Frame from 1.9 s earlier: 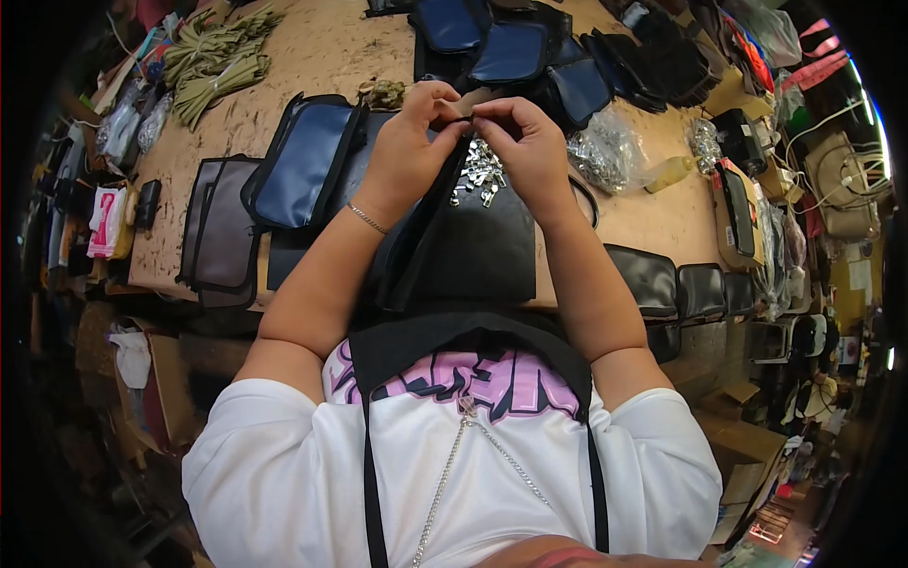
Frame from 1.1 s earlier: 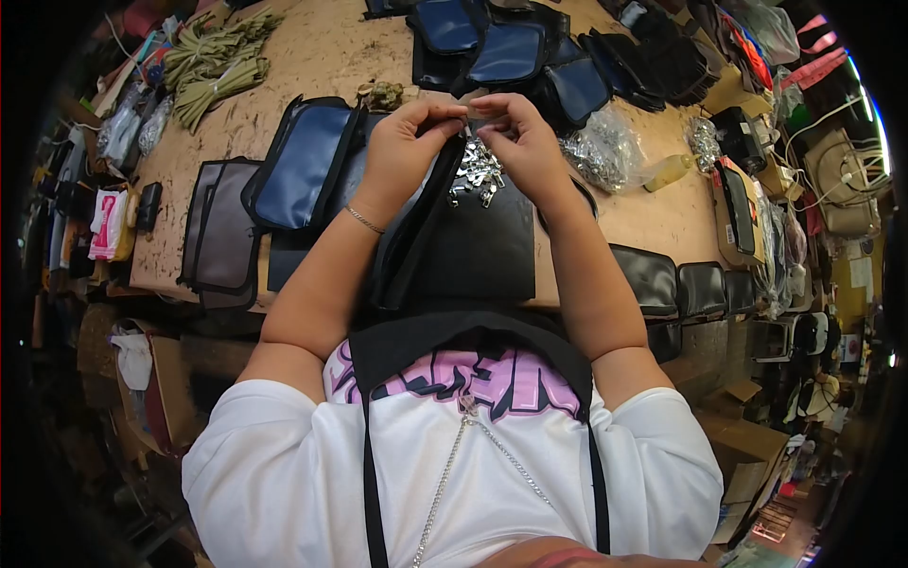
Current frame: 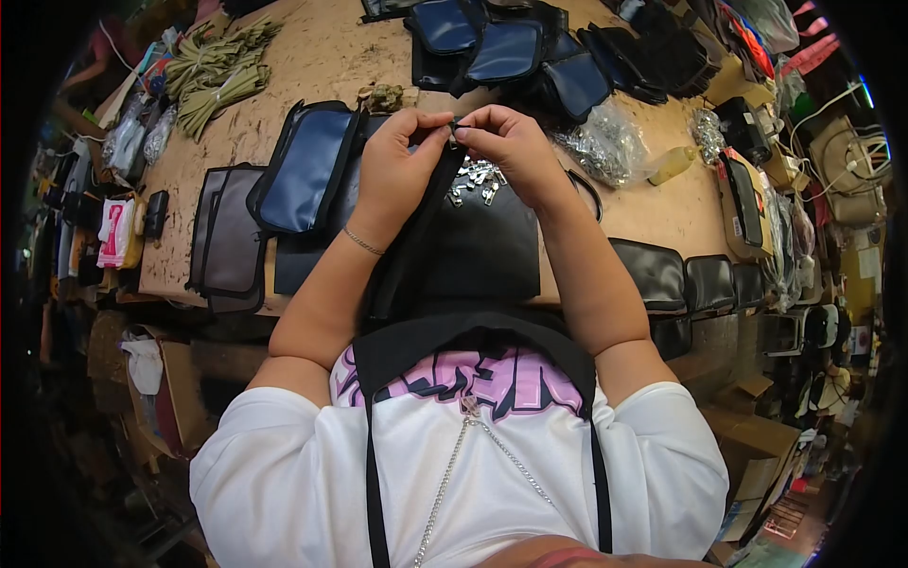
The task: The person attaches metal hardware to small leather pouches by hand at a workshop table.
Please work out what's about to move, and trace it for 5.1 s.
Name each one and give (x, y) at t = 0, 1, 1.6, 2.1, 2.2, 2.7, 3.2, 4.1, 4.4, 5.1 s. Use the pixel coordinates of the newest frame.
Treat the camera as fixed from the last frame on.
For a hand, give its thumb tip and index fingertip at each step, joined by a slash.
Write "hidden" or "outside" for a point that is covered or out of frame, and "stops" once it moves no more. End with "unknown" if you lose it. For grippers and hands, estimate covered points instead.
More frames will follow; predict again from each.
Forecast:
navy leather zip pouch: (411, 231) (420, 236) (419, 237) (417, 237) (413, 235) (423, 249) (420, 254) (421, 236) (428, 241) (427, 245)
left hand: (443, 132)/(444, 119) (461, 132)/(447, 131) (454, 131)/(442, 133) (456, 129)/(444, 127) (456, 131)/(444, 125) (452, 153)/(446, 151) (448, 143)/(435, 148) (461, 121)/(461, 121) (452, 122)/(452, 120) (453, 131)/(454, 126)
right hand: (458, 134)/(458, 128) (474, 132)/(486, 119) (473, 134)/(470, 121) (476, 135)/(471, 124) (474, 136)/(476, 120) (479, 152)/(484, 138) (472, 150)/(469, 139) (458, 133)/(456, 126) (446, 142)/(445, 137) (446, 134)/(442, 121)

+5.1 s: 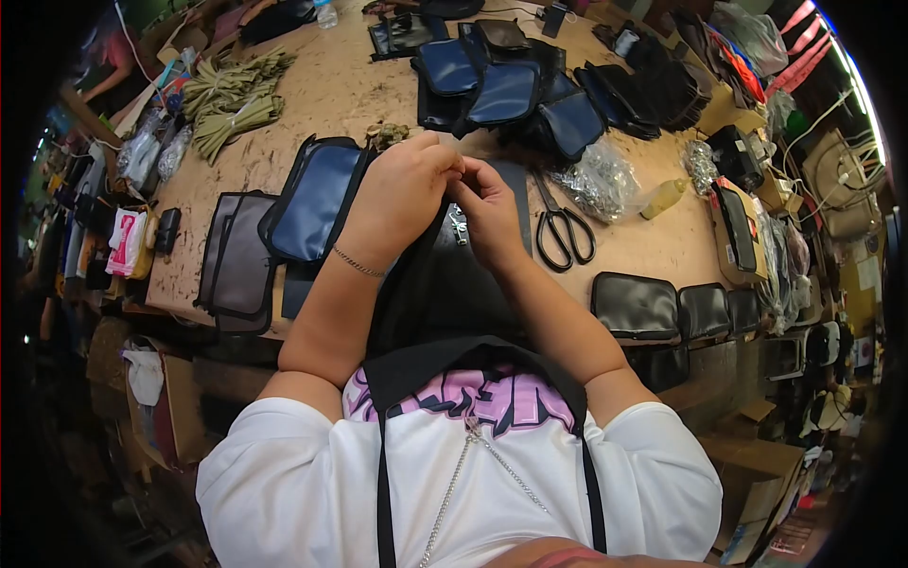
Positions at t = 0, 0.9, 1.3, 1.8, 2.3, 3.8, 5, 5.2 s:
navy leather zip pouch: (428, 277) (423, 272) (421, 274) (395, 263) (391, 264) (418, 294) (452, 304) (451, 306)
black scissors: (556, 223) (556, 223) (556, 223) (556, 223) (556, 223) (553, 221) (542, 303) (540, 303)
left hand: (453, 172)/(454, 168) (431, 181)/(434, 176) (426, 177)/(429, 175) (424, 166)/(429, 170) (407, 159)/(420, 167) (460, 226)/(469, 230) (491, 262)/(490, 269) (490, 262)/(489, 268)
right hand: (447, 175)/(444, 162) (429, 185)/(427, 179) (421, 197)/(422, 192) (425, 190)/(454, 178) (421, 209)/(445, 179) (563, 238)/(580, 222) (543, 341)/(540, 318) (538, 343)/(542, 317)

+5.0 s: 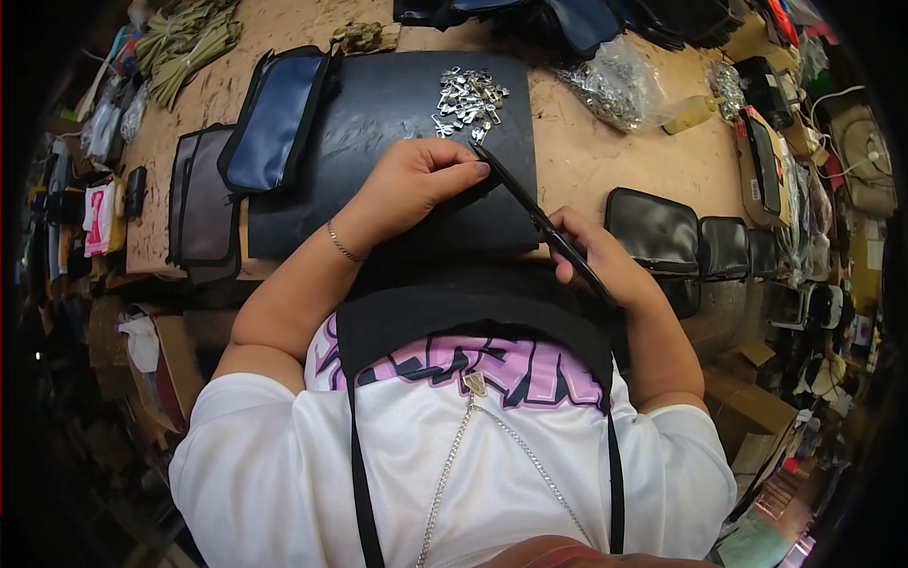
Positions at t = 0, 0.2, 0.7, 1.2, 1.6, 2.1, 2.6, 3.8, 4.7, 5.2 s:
navy leather zip pouch: (433, 227) (432, 229) (434, 226) (426, 173) outside outside stops
navy leather zip pouch: (274, 121) (274, 121) (274, 121) (274, 121) (271, 117) (317, 105) (463, 144) (377, 198) (387, 203) (383, 212)
black scissors: (548, 230) (545, 229) (568, 218) (553, 109) (524, 123) stops
left hand: (481, 173)/(480, 182) (480, 172)/(479, 181) (481, 173)/(480, 183) (432, 80)/(461, 95) (317, 68)/(295, 45) (277, 96)/(266, 101) (375, 54)/(404, 13) (384, 69)/(391, 70) (425, 95)/(434, 80) (436, 101)/(420, 72)
right hand: (548, 278)/(544, 243) (542, 278)/(547, 242) (560, 239)/(568, 226) (517, 151)/(528, 111) outside (456, 78)/(459, 15) (448, 153)/(451, 84) (455, 144)/(449, 125) (461, 107)/(454, 90) (459, 92)/(454, 79)

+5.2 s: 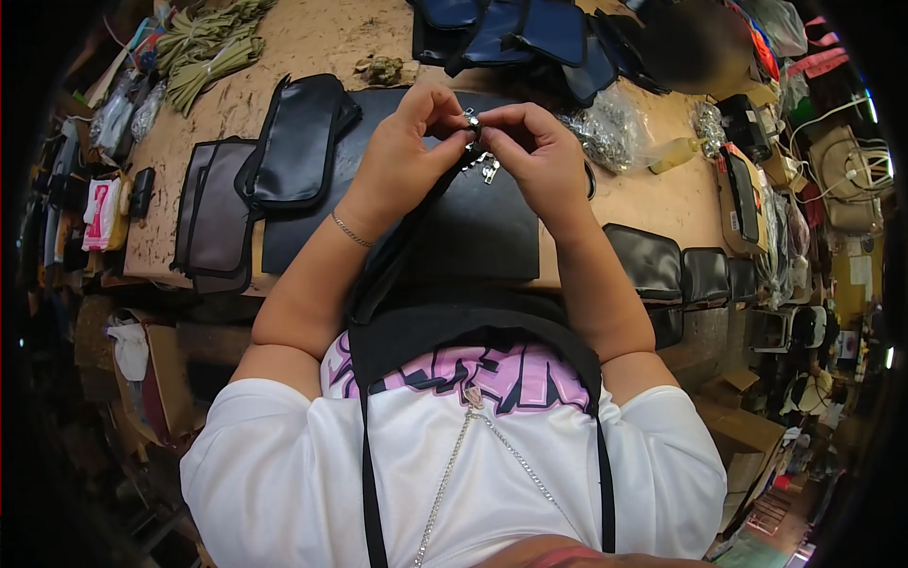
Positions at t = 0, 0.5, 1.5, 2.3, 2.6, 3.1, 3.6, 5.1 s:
navy leather zip pouch: (400, 239) (401, 234) (390, 219) (384, 225) (382, 229) (384, 232) (390, 226) (394, 231)
silver zipper slider: (472, 124) (469, 120) (435, 125) (428, 135) (427, 141) stops
left hand: (467, 140)/(456, 113) (461, 130)/(461, 113) (424, 113)/(429, 96) (420, 115)/(430, 106) (419, 122)/(427, 112) (417, 125)/(429, 118) (416, 129)/(413, 109) (418, 129)/(407, 126)
right hand: (487, 134)/(483, 123) (477, 137)/(476, 122) (445, 121)/(445, 114) (438, 126)/(440, 125) (437, 138)/(442, 135) (435, 142)/(441, 137) (431, 132)/(447, 114) (438, 132)/(435, 108)

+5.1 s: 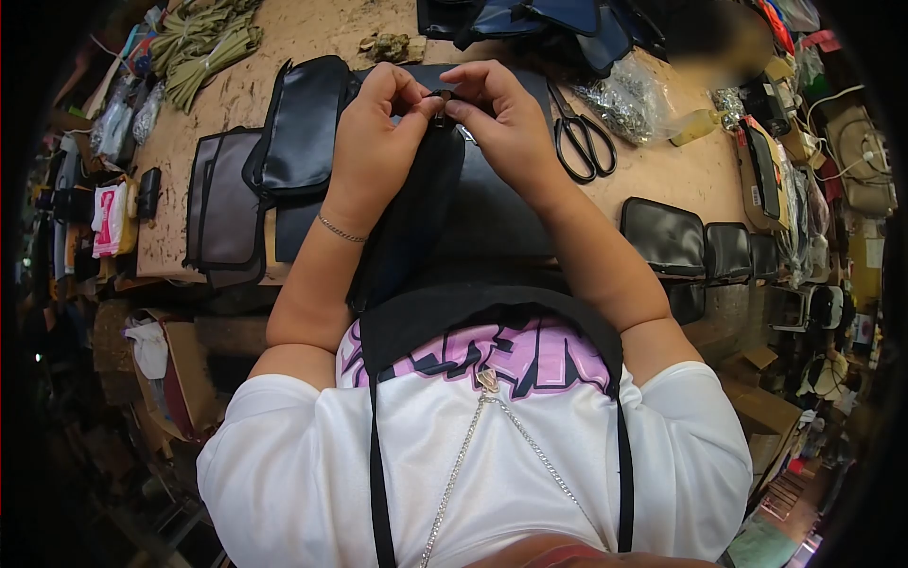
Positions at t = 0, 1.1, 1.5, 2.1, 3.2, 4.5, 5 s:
navy leather zip pouch: (410, 213) (413, 212) (413, 212) (408, 213) (405, 201) (454, 186) outside
silver zipper slider: (440, 121) (442, 121) (441, 121) (431, 126) hidden (419, 249) hidden
left hand: (429, 104)/(418, 102) (436, 103)/(436, 85) (429, 102)/(400, 107) (426, 101)/(415, 99) (447, 87)/(438, 78) (466, 82)/(482, 93) (276, 129)/(257, 127)
right hand: (451, 106)/(446, 82) (446, 106)/(459, 87) (448, 108)/(443, 92) (440, 117)/(443, 102) (447, 113)/(472, 65) (489, 152)/(481, 83) (612, 2)/outside

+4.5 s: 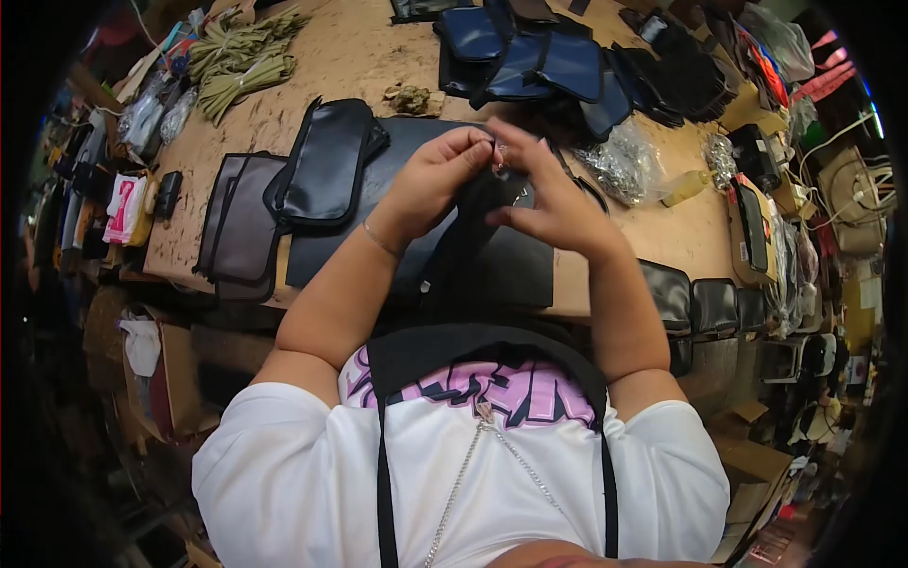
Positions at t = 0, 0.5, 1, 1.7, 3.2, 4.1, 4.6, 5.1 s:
navy leather zip pouch: (461, 234) (606, 52) (589, 66) stops
black leather zip pouch: (325, 162) (331, 163) (491, 206) (497, 216) (421, 218) (437, 229) stops
silver zipper slider: hidden hidden hidden hidden hidden (498, 183) (498, 142) (497, 135)
left hand: (479, 144)/(491, 155) (301, 161)/(283, 155) (488, 207)/(486, 194) (467, 127)/(473, 126) (427, 119)/(429, 117) (469, 129)/(468, 122) (481, 137)/(487, 124) (489, 143)/(476, 120)
right hand: (493, 208)/(491, 145) (612, 73)/(615, 46) (476, 160)/(479, 134) (478, 183)/(476, 159) (504, 183)/(500, 174) (508, 190)/(499, 179) (512, 156)/(504, 136) (506, 142)/(503, 129)

